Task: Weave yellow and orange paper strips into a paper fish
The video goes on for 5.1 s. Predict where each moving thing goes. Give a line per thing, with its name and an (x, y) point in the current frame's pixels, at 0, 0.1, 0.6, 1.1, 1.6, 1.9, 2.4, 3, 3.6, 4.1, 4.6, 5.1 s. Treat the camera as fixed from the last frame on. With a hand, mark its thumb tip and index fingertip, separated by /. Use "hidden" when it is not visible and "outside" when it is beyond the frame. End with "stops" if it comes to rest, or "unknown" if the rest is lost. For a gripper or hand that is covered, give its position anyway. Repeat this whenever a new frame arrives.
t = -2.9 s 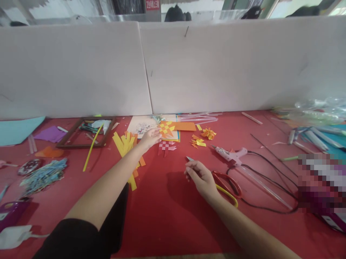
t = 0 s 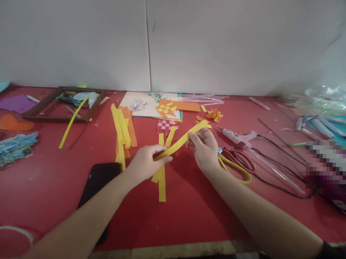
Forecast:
yellow paper strip: (182, 141) (185, 136) (173, 150) (172, 149) (172, 142) (172, 142) (172, 138) (171, 152) (169, 159) (166, 166) (150, 145) (152, 152)
yellow paper strip: (167, 146) (167, 146) (167, 146) (167, 146) (167, 146) (167, 146) (167, 146) (167, 146) (167, 146) (167, 146) (167, 146) (176, 144)
left hand: (172, 156)/(170, 152) (168, 150)/(169, 154) (168, 152)/(177, 148) (176, 152)/(176, 158) (165, 141)/(169, 146) (164, 143)/(163, 135) (163, 142)/(160, 139) (166, 153)/(168, 150) (175, 154)/(173, 159) (174, 155)/(171, 160) (150, 132)/(147, 134) (154, 143)/(160, 140)
right hand: (190, 132)/(194, 131) (196, 130)/(198, 129) (182, 148)/(169, 136) (178, 152)/(166, 141) (182, 137)/(183, 136) (181, 138)/(183, 136) (183, 135)/(186, 131) (177, 146)/(180, 144) (174, 150)/(176, 152) (173, 153)/(176, 155) (173, 159)/(165, 152) (174, 154)/(166, 152)

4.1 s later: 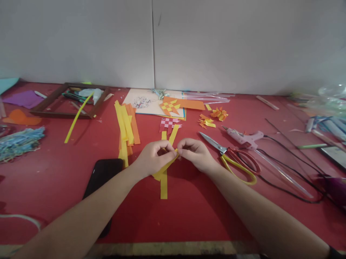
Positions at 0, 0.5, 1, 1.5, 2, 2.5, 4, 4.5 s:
yellow paper strip: (169, 163) (153, 142) (155, 149) (155, 143) (151, 148) (153, 147) (164, 159) (166, 159)
yellow paper strip: (171, 141) (171, 141) (179, 142) (175, 143) (172, 134) (175, 134) (178, 155) (178, 155)
left hand: (177, 153)/(174, 158) (154, 129)/(150, 131) (158, 140)/(163, 138) (167, 143)/(166, 143) (155, 129)/(152, 129) (156, 132)/(154, 132) (171, 145)/(173, 143) (177, 152)/(177, 143)
right hand: (176, 151)/(179, 153) (176, 157)/(168, 149) (177, 152)/(169, 150) (184, 141)/(183, 140) (190, 133)/(193, 133) (196, 128)/(194, 132) (175, 149)/(181, 141) (175, 149)/(181, 142)

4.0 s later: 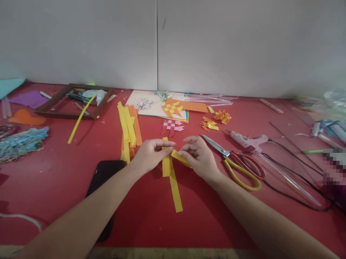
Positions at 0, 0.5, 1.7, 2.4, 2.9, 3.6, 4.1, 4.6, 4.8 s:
yellow paper strip: (166, 161) (168, 162) (163, 159) (161, 162) (159, 156) (156, 154) (155, 155) (165, 155) (168, 163)
yellow paper strip: (181, 158) (181, 158) (179, 149) (178, 148) (178, 140) (176, 138) (176, 136) (182, 169) (171, 167)
left hand: (173, 148)/(176, 145) (179, 155)/(179, 145) (175, 147)/(173, 142) (174, 144)/(173, 146) (167, 137)/(166, 137) (163, 134)/(162, 136) (163, 135)/(163, 137) (165, 142)/(160, 125) (172, 151)/(174, 138)
right hand: (178, 152)/(184, 143) (178, 151)/(184, 144) (181, 147)/(185, 146) (182, 146)/(185, 145) (190, 138)/(193, 135) (192, 137)/(197, 135) (192, 136)/(194, 136) (186, 146)/(185, 145) (179, 150)/(180, 149)

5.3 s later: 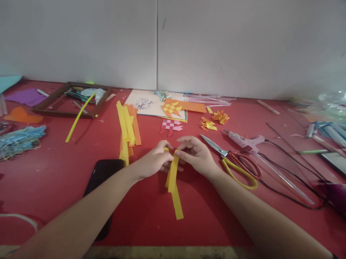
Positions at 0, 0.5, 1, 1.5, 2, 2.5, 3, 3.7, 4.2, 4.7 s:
yellow paper strip: (169, 171) (168, 167) (153, 144) (161, 148) (149, 137) (140, 133) (145, 133) (162, 144) stops
yellow paper strip: (174, 173) (170, 168) (153, 143) (162, 147) (149, 137) (140, 133) (145, 133) (163, 144) stops
yellow paper strip: (175, 194) (175, 194) (172, 179) (182, 144) (181, 135) (169, 151) (172, 154) (179, 156) (178, 151) (181, 156)
left hand: (174, 156)/(173, 149) (179, 155)/(178, 152) (158, 136)/(157, 132) (177, 157)/(170, 150) (164, 135)/(157, 140) (155, 126)/(147, 131) (158, 130)/(152, 133) (173, 148)/(169, 144) (169, 149)/(171, 146) (175, 152)/(173, 144)
right hand: (176, 152)/(176, 145) (178, 148)/(180, 147) (168, 162)/(164, 146) (188, 136)/(195, 138) (200, 129)/(204, 132) (186, 162)/(181, 160) (185, 152)/(185, 154) (179, 149)/(179, 150) (176, 149)/(178, 150) (176, 153)/(180, 150)

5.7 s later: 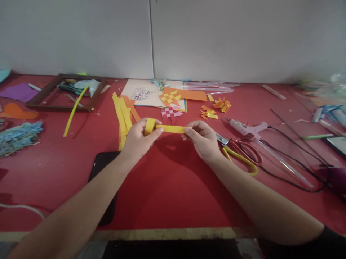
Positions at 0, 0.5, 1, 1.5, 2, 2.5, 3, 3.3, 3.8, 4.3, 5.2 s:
yellow paper strip: (150, 127) (150, 128) (149, 128) (148, 127) (148, 127) (147, 127) (146, 127) (146, 126) (147, 127) (156, 147) (161, 139)
yellow paper strip: (150, 127) (150, 127) (150, 127) (149, 127) (149, 127) (148, 127) (147, 126) (147, 125) (147, 127) (157, 147) (162, 138)
yellow paper strip: (172, 129) (172, 128) (173, 127) (173, 126) (173, 126) (172, 126) (172, 126) (172, 125) (172, 127) (178, 139) (168, 161)
left hand: (162, 128)/(159, 126) (162, 128)/(159, 127) (161, 128)/(158, 126) (160, 127)/(156, 127) (159, 127)/(156, 125) (158, 127)/(155, 125) (159, 127)/(154, 125) (159, 126)/(155, 124) (158, 126)/(155, 126) (167, 137)/(168, 139) (175, 146)/(171, 142)
right hand: (186, 128)/(188, 129) (187, 127)/(190, 124) (188, 126)/(191, 124) (187, 126)/(189, 122) (187, 127)/(190, 125) (187, 126)/(188, 124) (187, 126)/(188, 125) (188, 126)/(189, 125) (187, 126)/(189, 127) (189, 126)/(190, 127) (176, 143)/(176, 145)

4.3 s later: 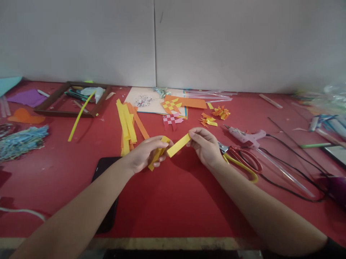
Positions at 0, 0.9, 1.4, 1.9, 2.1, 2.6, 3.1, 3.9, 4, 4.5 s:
yellow paper strip: (158, 153) (163, 145) (164, 146) (165, 146) (165, 146) (165, 146) (165, 147) (165, 144) (165, 145) (163, 153)
yellow paper strip: (158, 153) (163, 144) (165, 146) (165, 146) (166, 146) (165, 145) (166, 147) (165, 144) (165, 144) (164, 152)
yellow paper strip: (179, 145) (169, 167) (169, 170) (169, 170) (170, 171) (168, 170) (168, 172) (170, 166) (170, 166) (168, 162)
left hand: (169, 143)/(169, 146) (176, 152)/(172, 148) (177, 153)/(172, 149) (178, 154)/(173, 150) (178, 154)/(172, 151) (178, 155)/(173, 150) (178, 155)/(174, 150) (178, 150)/(173, 145) (180, 152)/(174, 145) (170, 142)/(174, 143)
right hand: (190, 133)/(190, 134) (177, 149)/(177, 151) (176, 152)/(178, 154) (177, 152)/(178, 154) (177, 152)/(178, 154) (177, 154)/(179, 155) (177, 155)/(179, 156) (179, 147)/(180, 148) stops

